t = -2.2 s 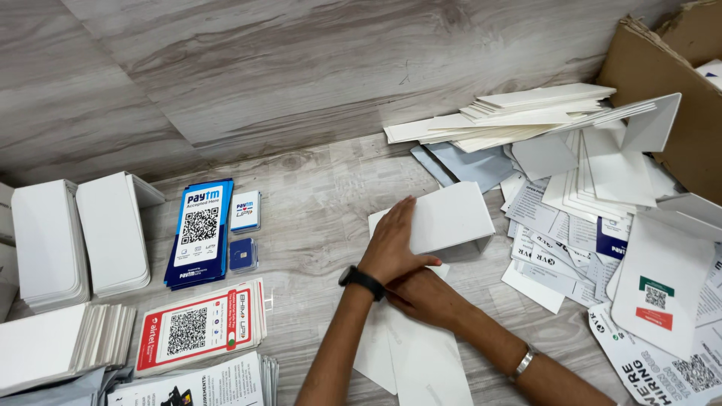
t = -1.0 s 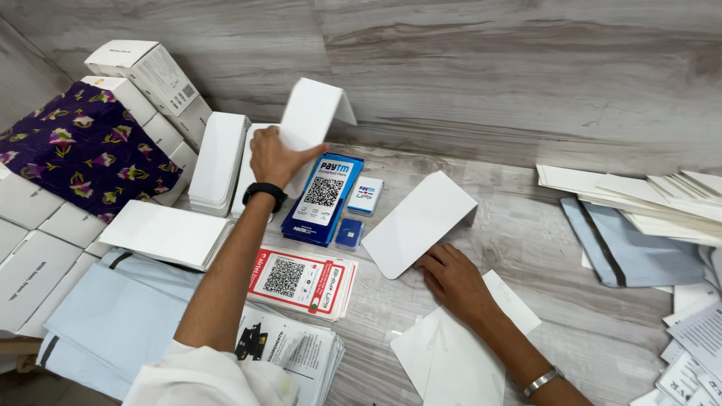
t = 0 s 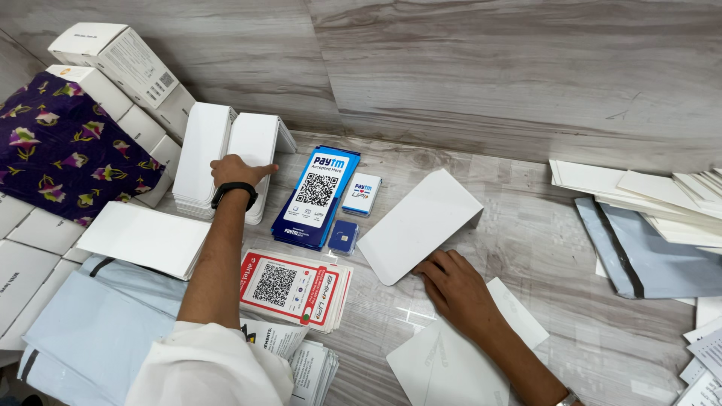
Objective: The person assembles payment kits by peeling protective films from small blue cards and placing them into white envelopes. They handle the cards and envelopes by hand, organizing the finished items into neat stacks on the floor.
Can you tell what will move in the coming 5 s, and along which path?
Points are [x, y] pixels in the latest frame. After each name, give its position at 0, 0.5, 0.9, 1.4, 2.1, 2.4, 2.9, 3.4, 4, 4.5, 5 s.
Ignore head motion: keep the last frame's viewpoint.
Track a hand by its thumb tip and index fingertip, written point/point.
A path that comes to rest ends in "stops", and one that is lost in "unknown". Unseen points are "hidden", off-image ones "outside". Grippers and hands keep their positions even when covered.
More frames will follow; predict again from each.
white folded stand: [421, 226] [422, 219] [404, 155] [250, 156] [251, 160] [253, 179] stops
bunch of white folded stands: outside outside outside outside outside outside outside outside [526, 301] [496, 297] [508, 309]
left hand: [278, 171]/[240, 173] [453, 256]/[417, 188] [415, 193]/[378, 128] [271, 159]/[229, 130] [274, 172]/[248, 164] [363, 158]/[346, 135] [565, 294]/[554, 265] [541, 359]/[536, 337] [505, 332]/[521, 326] [454, 295]/[508, 306] [515, 340]/[516, 323]
right hand: [424, 280]/[419, 271] [422, 280]/[418, 269] [423, 285]/[416, 276] [426, 277]/[421, 271] [432, 280]/[428, 272] [454, 265]/[457, 254] [664, 292]/[669, 249] outside outside outside outside

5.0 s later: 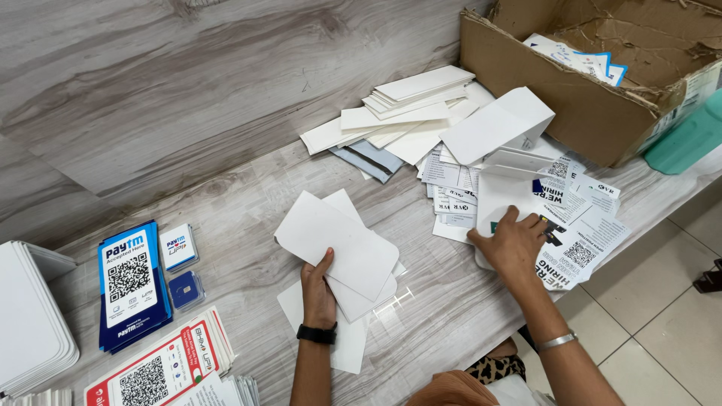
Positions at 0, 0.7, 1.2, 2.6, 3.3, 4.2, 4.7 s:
bunch of white folded stands: [338, 248] [300, 243] [319, 245] [291, 265] [284, 258] [283, 277] [289, 283]
pair of white stands with green and red QR stickers: [508, 209] [358, 198] [374, 211] stops
left hand: [330, 249]/[331, 243] [286, 254]/[282, 246] [313, 249]/[292, 244] [301, 266]/[245, 281] [329, 247]/[252, 284] [317, 287]/[237, 283] [326, 310]/[242, 287]
right hand: [468, 238]/[513, 214] [381, 192]/[379, 171] [478, 141]/[479, 128] [330, 258]/[315, 246] [334, 267]/[323, 241] [325, 293]/[322, 300] [322, 269]/[308, 257]

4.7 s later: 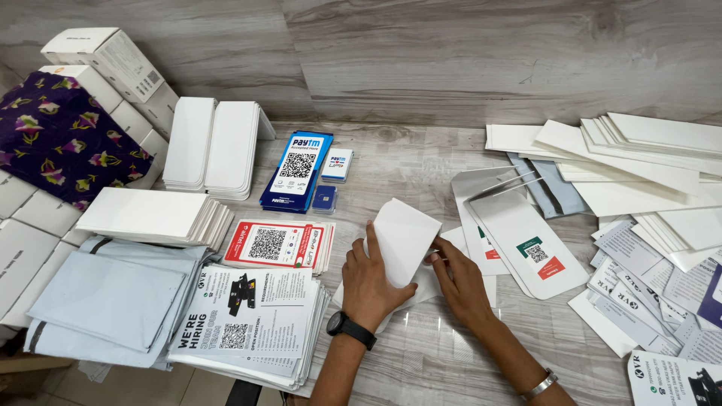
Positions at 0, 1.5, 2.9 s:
bunch of white folded stands: [400, 246] [231, 110] [233, 134]
bunch of hiring flyers: [248, 314] [274, 246] [270, 264]
left hand: [414, 289]/[366, 223] [257, 135]/[203, 106] [281, 188]/[263, 189]
right hand: [434, 255]/[429, 237] [388, 281]/[388, 243] [391, 279]/[390, 243]

